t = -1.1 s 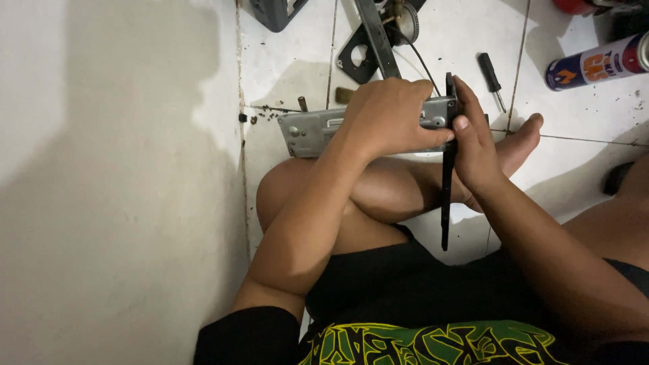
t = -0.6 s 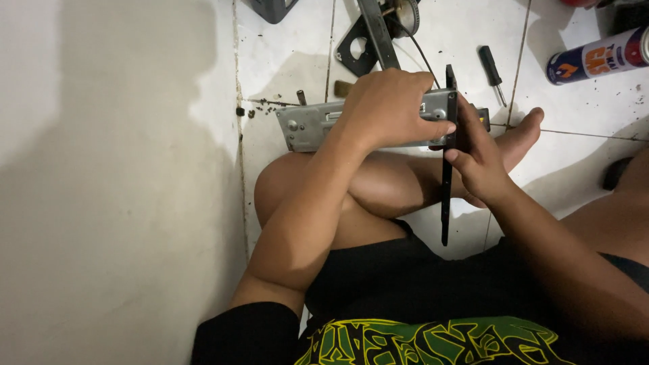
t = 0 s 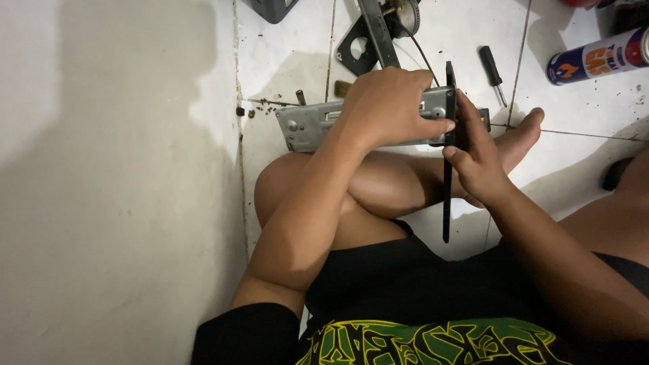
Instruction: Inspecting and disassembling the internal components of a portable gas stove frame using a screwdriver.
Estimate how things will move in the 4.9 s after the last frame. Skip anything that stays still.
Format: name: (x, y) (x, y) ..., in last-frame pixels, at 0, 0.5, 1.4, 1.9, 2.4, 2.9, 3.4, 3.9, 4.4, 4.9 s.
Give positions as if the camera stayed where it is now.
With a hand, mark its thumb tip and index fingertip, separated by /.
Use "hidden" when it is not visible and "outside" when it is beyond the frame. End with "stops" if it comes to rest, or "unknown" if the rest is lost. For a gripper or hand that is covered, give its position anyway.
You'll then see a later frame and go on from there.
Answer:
gray metal stove frame with black end panel: (432, 104) (434, 105) (432, 105) (434, 105) (434, 104) (423, 112) (376, 128) (384, 149) (389, 154) (409, 111)
small screw: hidden hidden hidden hidden hidden hidden hidden hidden (236, 104) (450, 86)
left hand: (444, 125)/(415, 105) (447, 126)/(415, 107) (443, 126)/(413, 105) (444, 126)/(415, 105) (443, 126)/(413, 106) (445, 137)/(415, 113) (392, 122)/(363, 101) (326, 157)/(307, 140) (391, 123)/(368, 100) (419, 136)/(392, 110)
right hand: (446, 151)/(454, 93) (447, 148)/(455, 94) (444, 149)/(456, 93) (445, 151)/(456, 95) (444, 150)/(456, 94) (409, 105)/(422, 49) (271, 90)/(273, 89) (249, 112)/(246, 115) (262, 104)/(252, 98) (454, 87)/(455, 74)

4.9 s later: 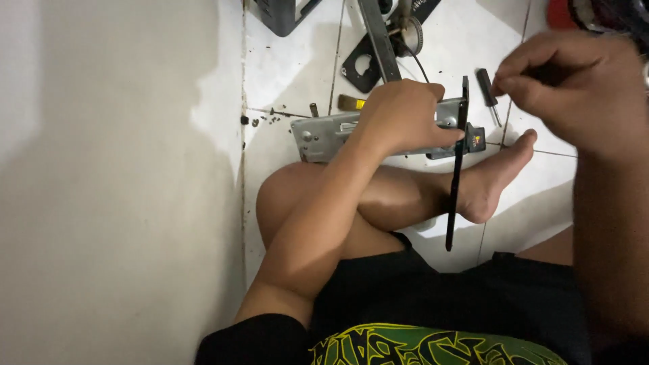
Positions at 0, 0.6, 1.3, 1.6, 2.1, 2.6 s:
gray metal stove frame with black end panel: (444, 115) (450, 111) (450, 110) (451, 109) (448, 106) (440, 88)
small screw: (496, 89) (468, 102) (467, 99) (470, 99) hidden hidden
left hand: (454, 139)/(426, 115) (454, 133)/(428, 116) (457, 135)/(429, 113) (457, 132)/(428, 114) (457, 130)/(428, 109) (460, 88)/(426, 76)
right hand: (500, 90)/(502, 78) (474, 110)/(473, 104) (474, 107)/(476, 100) (475, 109)/(478, 98) (489, 108)/(493, 94) (498, 233)/(505, 211)

